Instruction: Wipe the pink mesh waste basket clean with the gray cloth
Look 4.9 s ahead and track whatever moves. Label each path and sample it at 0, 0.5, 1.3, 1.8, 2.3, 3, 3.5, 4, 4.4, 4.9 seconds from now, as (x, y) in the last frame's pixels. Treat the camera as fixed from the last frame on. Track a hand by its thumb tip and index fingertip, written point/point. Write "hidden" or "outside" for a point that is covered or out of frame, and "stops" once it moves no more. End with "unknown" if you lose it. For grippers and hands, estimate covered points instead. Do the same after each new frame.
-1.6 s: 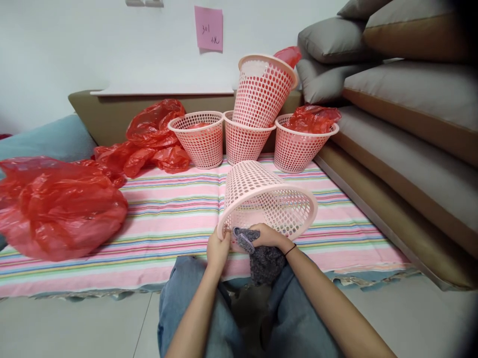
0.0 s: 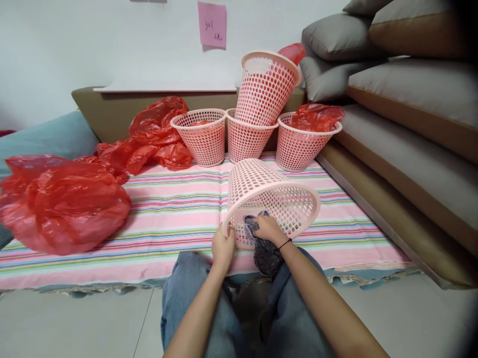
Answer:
pink mesh waste basket: (267, 201) (266, 201) (268, 200) (266, 203) (265, 206) (266, 206) (265, 206) (261, 204) (256, 198) (260, 199)
gray cloth: (264, 247) (264, 259) (260, 236) (261, 248) (261, 244) (261, 238) (262, 251) (266, 262) (256, 224) (253, 227)
left hand: (231, 228)/(233, 227) (231, 228)/(232, 229) (230, 228)/(231, 212) (228, 229)/(228, 221) (224, 227)/(225, 217) (237, 234)/(233, 221) (234, 237)/(232, 226) (226, 233)/(227, 222) (224, 230)/(224, 217) (232, 232)/(230, 216)
right hand: (251, 230)/(253, 225) (261, 256)/(258, 250) (250, 218)/(253, 213) (253, 236)/(256, 231) unknown

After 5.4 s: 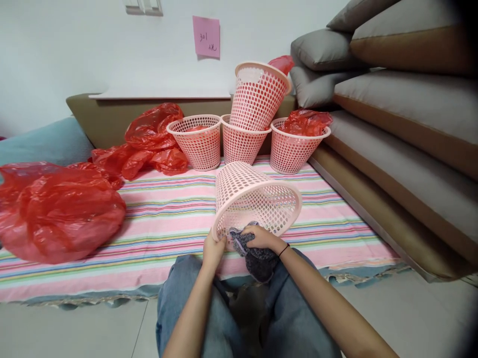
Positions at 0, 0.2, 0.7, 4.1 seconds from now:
gray cloth: (255, 255) (256, 253) (246, 236) (244, 238)
right hand: (248, 244)/(239, 240) (250, 238)/(240, 231) (242, 235)/(239, 214) (255, 254)/(244, 241)

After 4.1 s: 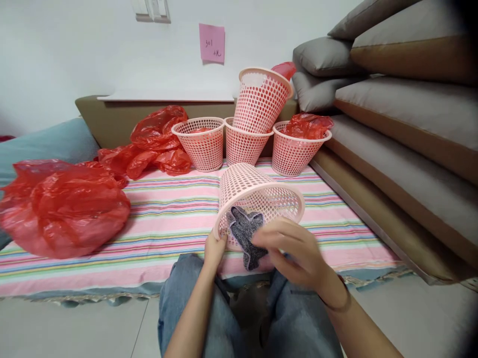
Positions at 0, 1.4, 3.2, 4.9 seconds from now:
gray cloth: (247, 235) (245, 236) (246, 217) (324, 299)
left hand: (226, 235)/(225, 225) (227, 233)/(225, 221) (229, 232)/(225, 221) (179, 274)/(187, 257)
right hand: (258, 250)/(248, 237) (249, 262)/(243, 226) (246, 234)/(248, 219) outside/(477, 237)

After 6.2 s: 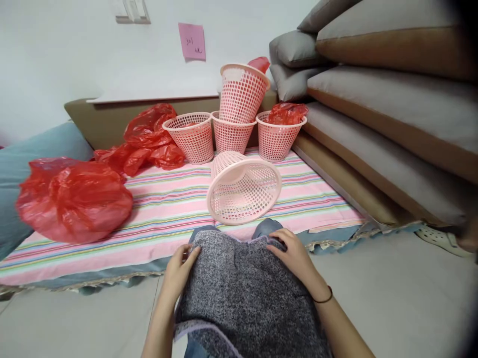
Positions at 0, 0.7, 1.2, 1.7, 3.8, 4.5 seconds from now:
gray cloth: (246, 296) (248, 290) (243, 260) (241, 256) (246, 203) (237, 205)
left hand: (198, 249)/(196, 251) (185, 315)/(188, 301) (180, 247)/(181, 250) (194, 247)/(192, 255) (223, 210)/(220, 214) (226, 213)/(227, 221)
right hand: (270, 243)/(270, 239) (324, 306)/(308, 282) (314, 250)/(310, 250) (296, 246)/(292, 246) (251, 216)/(242, 211) (244, 214)/(235, 212)

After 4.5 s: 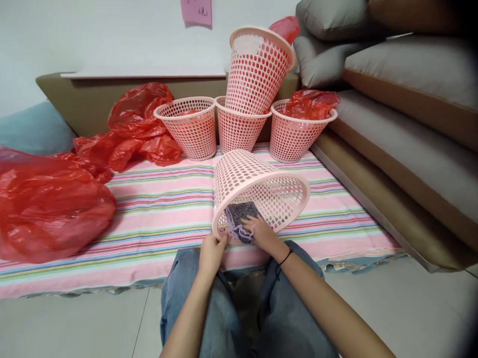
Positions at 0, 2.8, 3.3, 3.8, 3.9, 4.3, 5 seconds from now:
pink mesh waste basket: (255, 195) (246, 202) (257, 207) stops
gray cloth: (242, 220) (232, 223) (260, 289) (262, 304) (262, 302) (283, 308) (272, 298)
left hand: (229, 233)/(229, 242) (205, 221)/(205, 215) (221, 261)/(213, 251) (242, 286)/(237, 259) (242, 282)/(235, 258) (233, 275)/(233, 259) (278, 325)/(265, 277)
right hand: (250, 232)/(239, 228) (235, 242)/(230, 237) (274, 274)/(257, 267) (286, 303)/(281, 275) (287, 297)/(286, 272) (312, 290)/(293, 275) (277, 290)/(276, 263)

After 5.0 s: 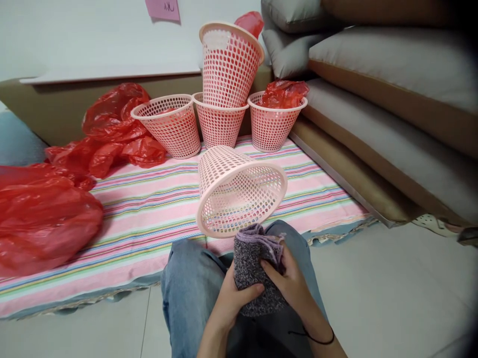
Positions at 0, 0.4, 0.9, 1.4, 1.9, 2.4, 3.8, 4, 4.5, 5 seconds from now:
gray cloth: (258, 266) (254, 272) (244, 253) (253, 262) (247, 256) (257, 271) (226, 197) (230, 203) (233, 201) (234, 205)
left hand: (263, 285)/(253, 253) (252, 269)/(247, 253) (236, 252)/(230, 244) (233, 253)/(232, 244) (230, 246)/(227, 241) unknown
right hand: (261, 258)/(260, 237) (264, 255)/(263, 236) (255, 264)/(259, 248) (269, 260)/(272, 239) (270, 277)/(263, 248) (270, 274)/(258, 253) (233, 206)/(224, 200) (230, 209)/(227, 201) (233, 192)/(235, 189) (233, 192)/(233, 189)

